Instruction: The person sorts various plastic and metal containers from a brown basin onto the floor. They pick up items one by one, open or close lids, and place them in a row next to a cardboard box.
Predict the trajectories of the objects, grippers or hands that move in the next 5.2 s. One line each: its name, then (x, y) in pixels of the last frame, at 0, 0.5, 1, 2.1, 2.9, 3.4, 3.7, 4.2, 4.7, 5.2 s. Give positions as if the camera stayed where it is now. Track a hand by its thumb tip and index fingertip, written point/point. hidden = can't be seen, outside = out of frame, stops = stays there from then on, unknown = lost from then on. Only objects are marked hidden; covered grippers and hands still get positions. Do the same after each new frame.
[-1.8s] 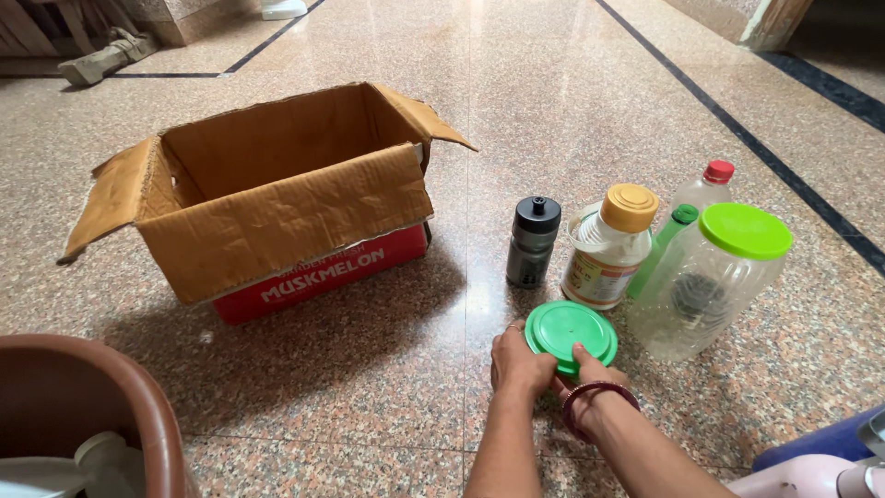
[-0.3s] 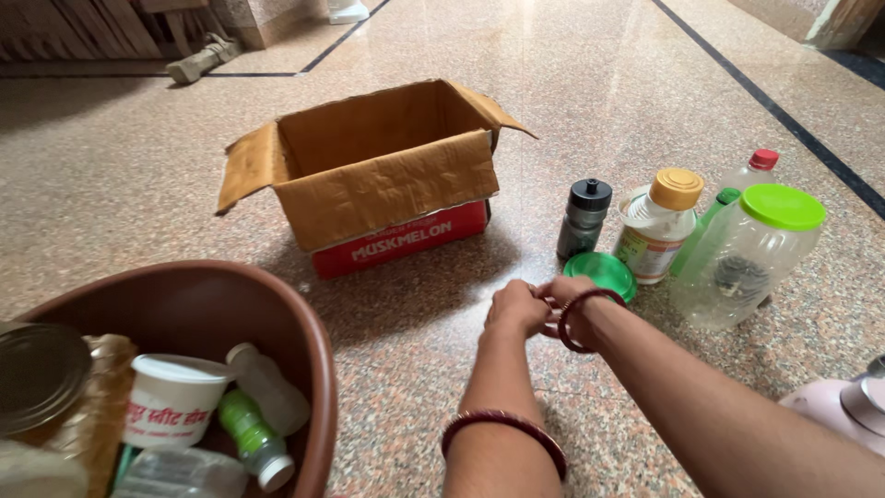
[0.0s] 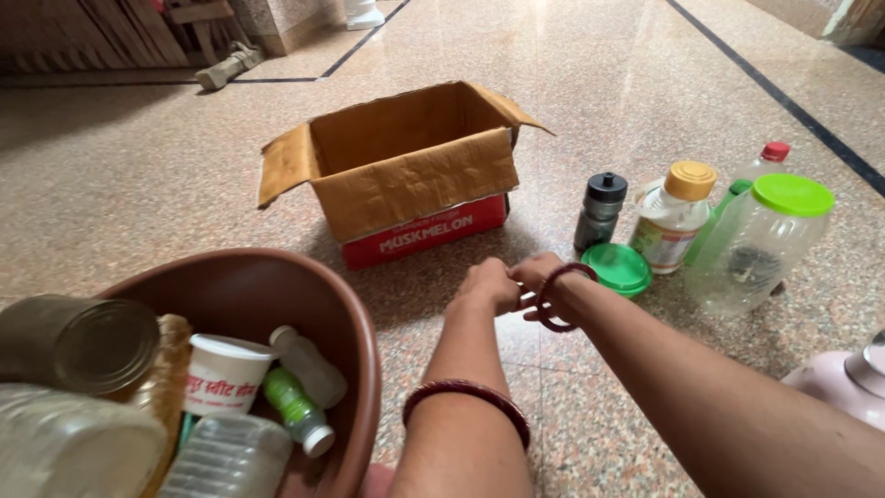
tall clear lidless plastic jar: (72, 445) (72, 445) (72, 445) (69, 440) (212, 386) (310, 349) (336, 300) (441, 277) (491, 289) (512, 308)
left hand: (514, 290)/(508, 280) (412, 302)/(405, 279) (318, 317)/(311, 291) (121, 398)/outside (116, 377)/(31, 464) (217, 287)/(209, 345) (223, 229)/(284, 259) (381, 203)/(396, 232) (463, 216)/(447, 254) (484, 233)/(472, 271)
right hand: (505, 273)/(508, 280) (406, 278)/(399, 287) (316, 294)/(315, 293) (136, 371)/(156, 361) (126, 374)/(195, 372) (222, 351)/(282, 304) (272, 280)/(319, 273) (386, 260)/(423, 219) (463, 263)/(490, 248) (492, 307)/(509, 314)

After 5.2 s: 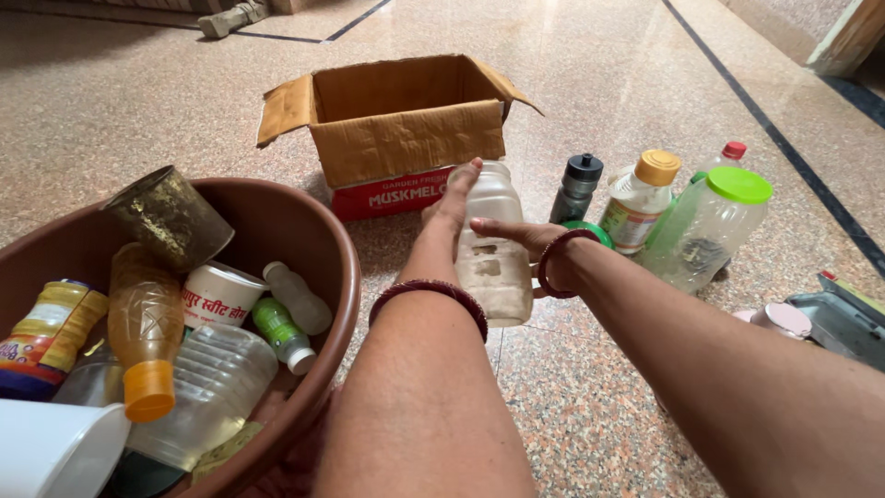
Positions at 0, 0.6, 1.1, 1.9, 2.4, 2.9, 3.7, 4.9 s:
tall clear lidless plastic jar: (492, 246) (488, 245) (490, 234) (486, 237) (491, 255) (509, 259) (502, 302) (519, 294)
left hand: (476, 160)/(458, 204) (486, 190)/(482, 224) (516, 202)/(426, 228) (491, 229)/(470, 226) (501, 277)/(462, 221) (516, 294)/(473, 213) (478, 337)/(488, 267) (520, 332)/(483, 234)
right hand: (476, 226)/(490, 245) (500, 214)/(505, 246) (477, 268)/(533, 229) (500, 239)/(511, 247) (504, 215)/(527, 232) (517, 233)/(564, 208) (522, 326)/(487, 263) (507, 263)/(574, 239)

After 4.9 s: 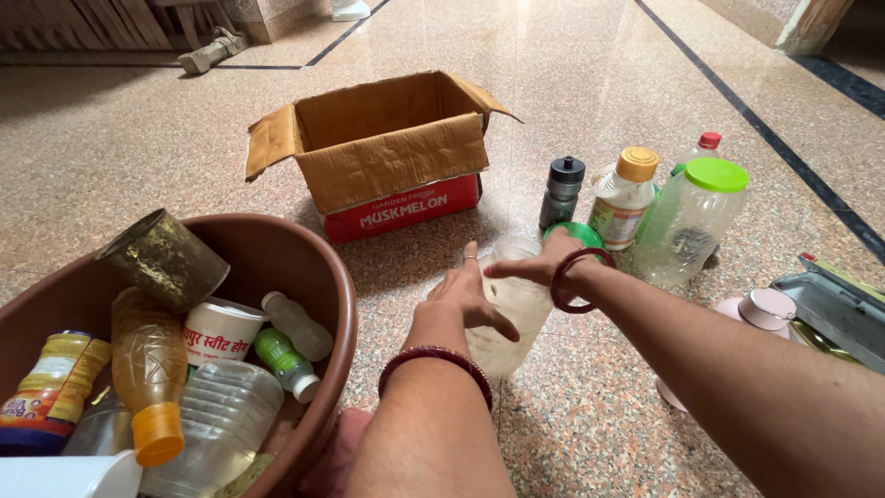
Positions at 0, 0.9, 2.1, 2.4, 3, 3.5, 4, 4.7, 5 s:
tall clear lidless plastic jar: (509, 307) (518, 306) (506, 273) (502, 264) (519, 255) (506, 260) (531, 266) (627, 246) (632, 222)
left hand: (512, 346)/(468, 251) (504, 279)/(487, 283) (520, 285)/(476, 253) (495, 241)/(498, 258) (489, 245)/(489, 250) (506, 240)/(484, 236) (525, 250)/(521, 224) (613, 229)/(592, 213) (601, 196)/(598, 211)
right hand: (494, 277)/(559, 248) (510, 265)/(528, 282) (517, 235)/(539, 265) (518, 227)/(520, 275) (490, 251)/(562, 244) (496, 257)/(504, 229) (544, 212)/(557, 196) (612, 215)/(682, 192) (614, 206)/(684, 178)

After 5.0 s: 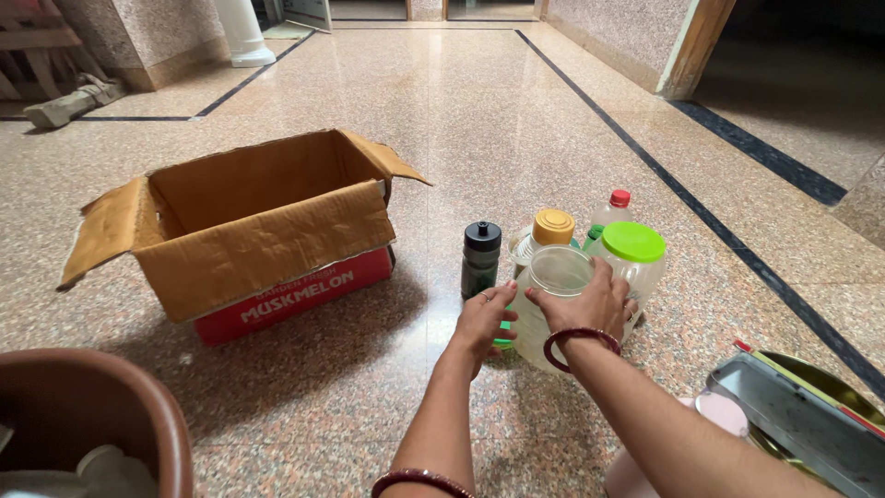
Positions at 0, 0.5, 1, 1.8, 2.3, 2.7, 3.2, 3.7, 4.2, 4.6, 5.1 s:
tall clear lidless plastic jar: (550, 307) (549, 296) (558, 328) (552, 325) (541, 324) (542, 363) stops
left hand: (514, 284)/(514, 295) (520, 292)/(517, 310) (532, 301)/(523, 315) (538, 301)/(519, 306) (519, 307)/(503, 315) (428, 353)/(426, 352) (270, 344)/(277, 343) (49, 457)/(56, 453) outside outside outside
right hand: (528, 296)/(598, 260) (519, 289)/(591, 258) (535, 309)/(597, 271) (562, 329)/(574, 287) (524, 316)/(550, 277) (463, 334)/(460, 333) (342, 349)/(339, 350) (199, 394)/(208, 385) outside outside outside

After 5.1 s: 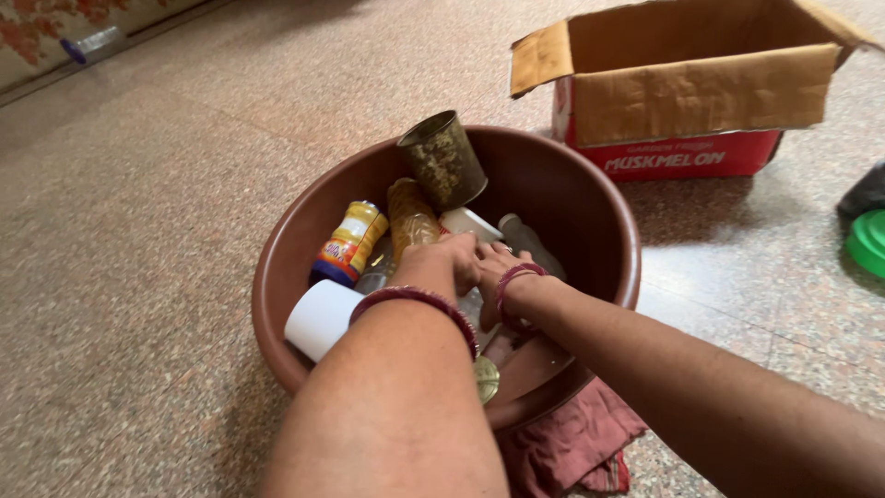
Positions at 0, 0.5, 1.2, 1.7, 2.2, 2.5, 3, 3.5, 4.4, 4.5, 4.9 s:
ribbed clear square plastic jar with label: (467, 307) (478, 304) (491, 310) (495, 321) (506, 279) (532, 265) (583, 218) (648, 198) (741, 215) (744, 216) (738, 237)
left hand: (471, 290)/(476, 254) (493, 269)/(476, 244) (488, 269)/(481, 257) (489, 253)/(476, 254) (527, 203)/(478, 231) (538, 173)/(498, 193) (557, 118)/(482, 119) (641, 97)/(538, 124) (734, 175)/(663, 188) (739, 178)/(667, 192) (757, 220)/(668, 214)
right hand: (491, 332)/(463, 278) (517, 330)/(484, 289) (509, 334)/(462, 295) (534, 321)/(498, 297) (567, 289)/(520, 221) (540, 306)/(541, 199) (575, 243)/(617, 177) (653, 206)/(656, 190) (768, 195)/(735, 211) (771, 199)/(745, 216) (737, 239)/(746, 237)

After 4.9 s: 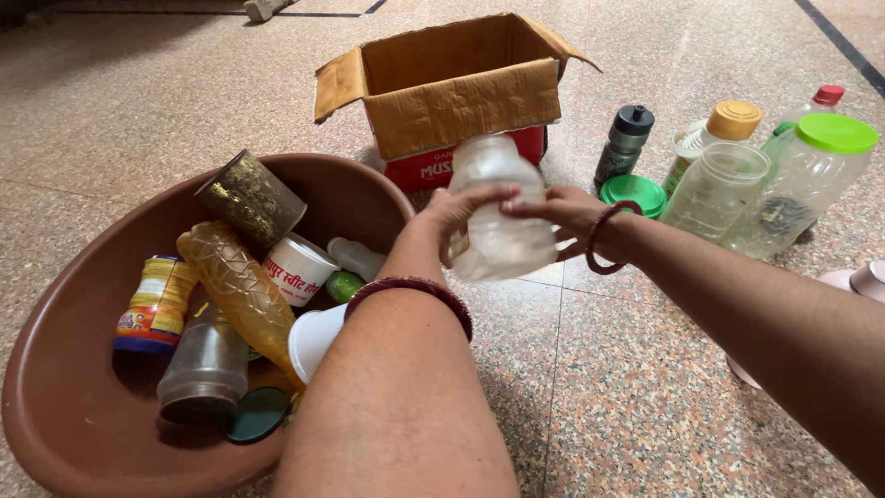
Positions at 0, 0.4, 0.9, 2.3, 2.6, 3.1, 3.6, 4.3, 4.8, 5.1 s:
ribbed clear square plastic jar with label: (499, 209) (510, 231) (518, 219) (533, 248) (537, 232) (530, 224) (525, 230) (548, 257) (550, 279) (546, 291)
left hand: (511, 191)/(468, 200) (529, 199)/(484, 215) (480, 168)/(505, 214) (503, 184)/(490, 238) (490, 174)/(484, 212) (510, 167)/(506, 211) (540, 208)/(516, 219) (557, 286)/(519, 199) (529, 315)/(528, 253) (511, 324)/(522, 251)
right hand: (505, 211)/(528, 207) (488, 257)/(538, 193) (509, 232)/(544, 191) (516, 211)/(530, 235) (519, 221)/(565, 212) (537, 217)/(546, 217) (556, 207)/(561, 210) (545, 231)/(581, 206) (577, 292)/(526, 240) (577, 286)/(517, 264)

